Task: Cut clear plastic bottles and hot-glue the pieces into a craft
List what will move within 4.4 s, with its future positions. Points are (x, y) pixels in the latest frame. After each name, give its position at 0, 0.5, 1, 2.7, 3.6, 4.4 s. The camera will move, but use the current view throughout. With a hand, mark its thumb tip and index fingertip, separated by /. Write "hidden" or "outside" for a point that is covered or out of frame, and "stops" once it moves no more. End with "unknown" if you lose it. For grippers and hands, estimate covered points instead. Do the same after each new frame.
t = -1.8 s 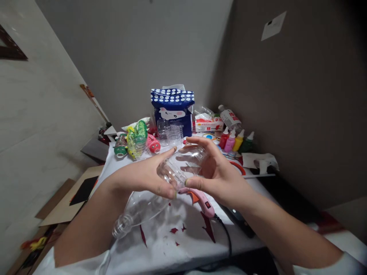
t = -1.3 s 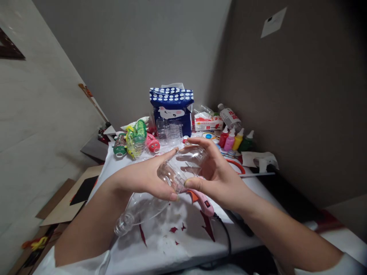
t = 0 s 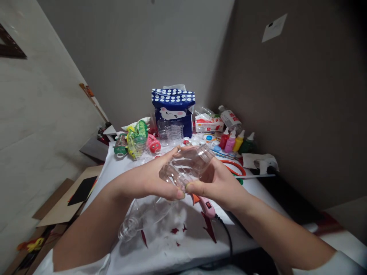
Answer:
clear plastic bottle assembly with two necks: (167, 189) (168, 188) (171, 190) (182, 173) (182, 176) (176, 176)
left hand: (187, 200)/(199, 151) (188, 198)/(198, 152) (187, 205)/(184, 142) unknown
right hand: (184, 189)/(184, 152) (184, 187)/(183, 153) (181, 193)/(189, 151) (191, 172)/(196, 145) (198, 172)/(194, 142) (204, 176)/(200, 134)

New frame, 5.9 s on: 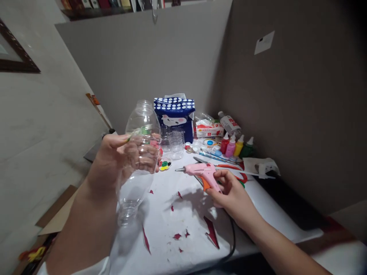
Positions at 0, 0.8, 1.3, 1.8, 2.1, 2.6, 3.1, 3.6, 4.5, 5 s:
clear plastic bottle assembly with two necks: hidden (148, 168) (160, 175) (150, 172) (149, 169) (154, 167) (155, 167) (155, 166) stops
pink hot glue gun: (205, 173) (202, 189) (201, 188) (214, 174) (233, 172) (214, 188) (210, 195) (201, 200) (213, 202) (214, 201)
right hand: (207, 189)/(213, 180) (204, 191)/(212, 204) (202, 204)/(210, 205) (210, 191)/(208, 188) (229, 188)/(218, 197) (209, 201)/(203, 178) (200, 199)/(191, 175) (204, 206)/(197, 168) (212, 203)/(208, 174) (213, 203)/(210, 174)

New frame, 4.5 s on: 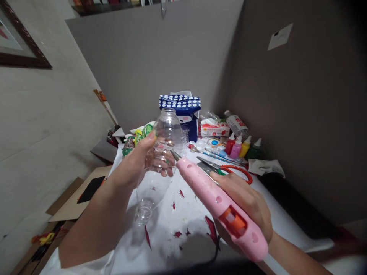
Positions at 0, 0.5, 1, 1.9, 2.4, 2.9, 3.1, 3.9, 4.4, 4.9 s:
pink hot glue gun: (218, 205) (219, 203) (233, 201) (237, 177) (234, 175) (234, 174) (233, 173) (232, 171) (230, 169) (226, 170)
left hand: (156, 131)/(173, 146) (156, 132)/(174, 148) (155, 131)/(175, 148) (151, 135)/(175, 147) (151, 135)/(174, 144) (147, 136)/(173, 145) (150, 138)/(173, 145) (141, 139)/(174, 144) (137, 137)/(174, 141) (133, 137)/(183, 139)
right hand: (217, 205)/(214, 175) (218, 205)/(216, 175) (222, 200)/(217, 203) (230, 196)/(226, 204) (229, 192)/(218, 197) (227, 192)/(216, 197) (226, 191)/(219, 197) (228, 186)/(219, 192) (227, 183)/(224, 196) (226, 183)/(225, 199)

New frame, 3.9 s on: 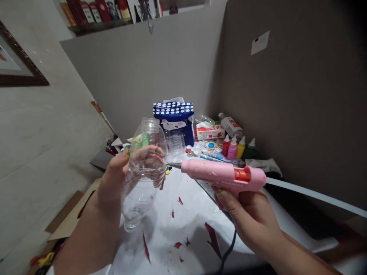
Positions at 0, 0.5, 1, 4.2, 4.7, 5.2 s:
clear plastic bottle assembly with two necks: (143, 173) (143, 174) (139, 175) (134, 175) (126, 171) (149, 186)
pink hot glue gun: (222, 176) (221, 174) (217, 175) hidden (206, 175) (202, 197)
left hand: (129, 151)/(163, 153) (124, 151)/(163, 150) (119, 151)/(173, 147) (122, 144)/(169, 143) (111, 138)/(157, 141) (144, 151)/(174, 152)
right hand: (218, 191)/(211, 198) (217, 188)/(217, 202) (216, 189)/(218, 205) unknown

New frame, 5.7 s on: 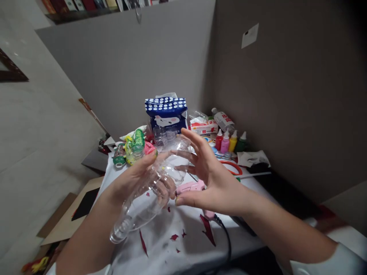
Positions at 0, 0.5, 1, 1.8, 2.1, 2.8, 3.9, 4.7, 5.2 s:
clear plastic bottle assembly with two necks: (154, 188) (159, 190) (160, 192) (160, 192) (161, 191) (165, 189) (168, 198) (172, 192) (170, 202)
left hand: (152, 152)/(181, 159) (155, 153)/(184, 154) (156, 156)/(183, 155) (166, 156)/(189, 147) (160, 156)/(187, 147) (161, 156)/(191, 145) (170, 179)/(187, 176) (178, 192)/(184, 180) (169, 199)/(179, 186)
right hand: (174, 204)/(181, 132) (175, 202)/(186, 140) (178, 203)/(185, 141) (178, 202)/(184, 142) (178, 203)/(185, 141) (176, 206)/(186, 140) (183, 198)/(182, 145) (178, 198)/(176, 151) (179, 212)/(174, 153)

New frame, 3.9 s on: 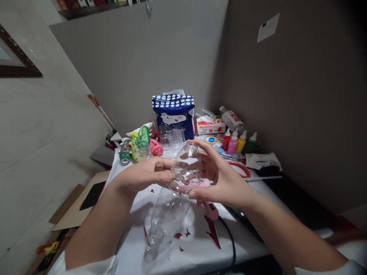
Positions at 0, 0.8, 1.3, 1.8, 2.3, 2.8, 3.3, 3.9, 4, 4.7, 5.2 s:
clear plastic bottle assembly with two necks: (174, 197) (178, 190) (176, 201) (177, 207) (176, 193) (177, 180) (181, 180) (180, 191) (180, 193) (181, 203) (179, 188)
left hand: (177, 177)/(193, 175) (184, 191)/(190, 179) (176, 197)/(186, 185) (170, 198)/(187, 188) (166, 174)/(168, 180) (170, 152)/(169, 168) (193, 181)/(195, 174) (183, 199)/(196, 181) (182, 202)/(197, 183) (170, 196)/(184, 197) (170, 167)/(177, 180)
right hand: (190, 198)/(190, 143) (184, 197)/(183, 149) (185, 212)/(182, 151) (191, 220)/(185, 151) (187, 197)/(189, 144) (185, 186)/(192, 140) (189, 185)/(194, 136) (187, 207)/(192, 139) (187, 210)/(191, 140) (192, 212)/(189, 141) (188, 187)/(198, 133)

